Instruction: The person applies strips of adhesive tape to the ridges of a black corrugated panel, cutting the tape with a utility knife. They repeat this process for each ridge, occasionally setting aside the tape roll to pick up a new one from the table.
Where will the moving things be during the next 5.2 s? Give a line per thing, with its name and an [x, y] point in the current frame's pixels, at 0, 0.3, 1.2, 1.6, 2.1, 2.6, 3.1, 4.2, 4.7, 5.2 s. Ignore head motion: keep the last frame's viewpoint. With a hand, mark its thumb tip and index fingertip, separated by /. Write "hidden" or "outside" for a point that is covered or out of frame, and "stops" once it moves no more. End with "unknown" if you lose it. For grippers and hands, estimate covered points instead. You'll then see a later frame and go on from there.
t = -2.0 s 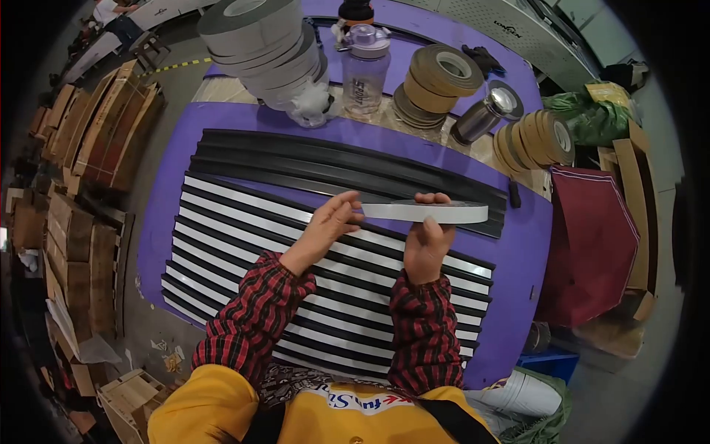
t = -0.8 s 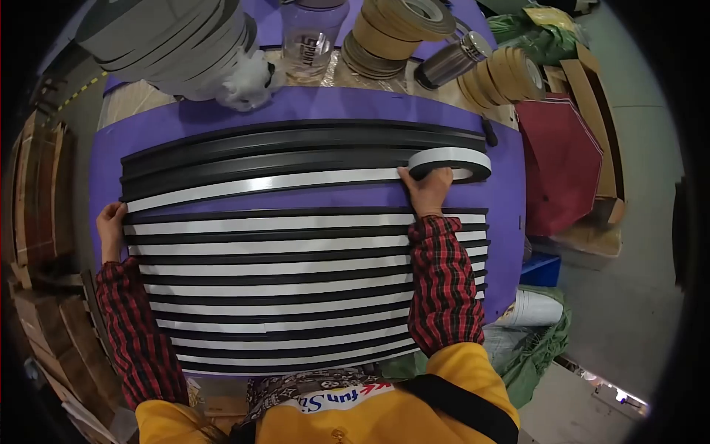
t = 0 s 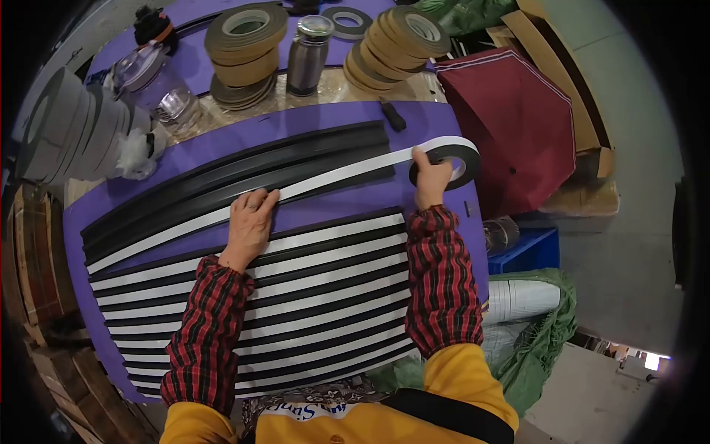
white-backed foam tape roll: [446, 162] [437, 157] [432, 157] [432, 157] [432, 156] [494, 159] [256, 201] [348, 152] [338, 154] [428, 145]
black utility knife: [392, 114] [392, 114] [412, 166] [399, 179] [391, 114] stops
long black plastic strip: [235, 212] [235, 212] [235, 212] [235, 212] [235, 212] [234, 210] [225, 237] stops
left hand: [268, 211]/[276, 193] [264, 213]/[280, 194] [368, 181]/[379, 170] [367, 182]/[379, 170] [366, 181]/[378, 168] [370, 185]/[377, 173] [194, 233]/[210, 218] [89, 253]/[91, 253] [81, 254]/[77, 259] [300, 183]/[303, 161]
right hand: [410, 152]/[422, 150] [398, 163]/[419, 157] [411, 174]/[419, 162] [399, 191]/[405, 184] [399, 135]/[424, 124] [478, 155]/[494, 139] [228, 226]/[238, 194] [302, 163]/[331, 165] [294, 167]/[316, 165] [412, 125]/[415, 127]

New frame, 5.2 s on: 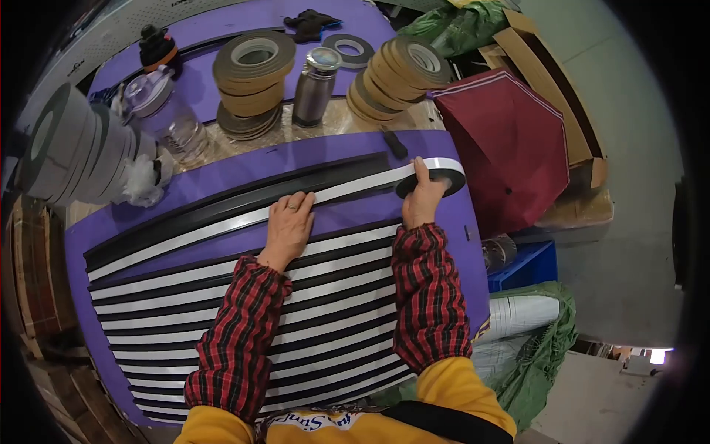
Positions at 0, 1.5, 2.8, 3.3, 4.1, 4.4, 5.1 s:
white-backed foam tape roll: [432, 178] [435, 174] [392, 200] [303, 207] [340, 161] [336, 164] [410, 172]
black utility knife: [394, 143] [397, 186] [390, 141] stops
long black plastic strip: [235, 224] [235, 224] [220, 238] [228, 250] stops
long black plastic strip: [231, 203] [231, 203] [231, 203] [231, 203] [231, 203] [231, 203] [230, 219]
left hand: [310, 216]/[313, 195] [362, 192]/[370, 181] [244, 220]/[240, 226] [127, 266]/[131, 260] [91, 257]/[91, 260] [88, 258]/[88, 260] [306, 210]/[307, 194]
right hand: [418, 159]/[419, 160] [397, 191]/[406, 194] [379, 207]/[383, 185] [337, 197]/[319, 186] [296, 176]/[324, 174] [291, 179]/[318, 176] [398, 164]/[401, 161]

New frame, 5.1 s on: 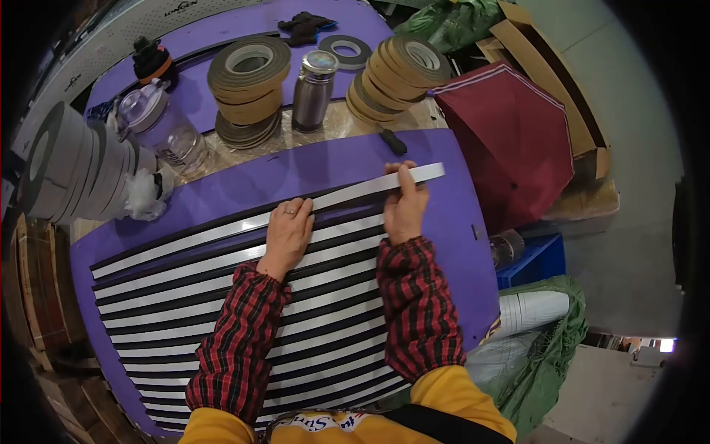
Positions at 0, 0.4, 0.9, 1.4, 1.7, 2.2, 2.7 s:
white-backed foam tape roll: [414, 175] [443, 171] [440, 166] [440, 166] [440, 166] [440, 167] [429, 161]
black utility knife: [393, 141] [393, 141] [386, 135] [409, 192] [412, 208] [330, 159] [330, 159]
long black plastic strip: [235, 229] [256, 223] [260, 219] [260, 219] [260, 219] [260, 219] [221, 237]
left hand: [310, 219]/[311, 202] [316, 219]/[317, 202] [341, 209]/[350, 189] [341, 207]/[349, 194] [340, 205]/[348, 193] [344, 206]/[350, 193] [288, 199]/[285, 192]
right hand: [401, 168]/[404, 165] [409, 179]/[427, 176] [386, 139]/[394, 128] [411, 196]/[412, 186] [414, 210]/[414, 203] [410, 170]/[431, 162] [420, 190]/[420, 171]

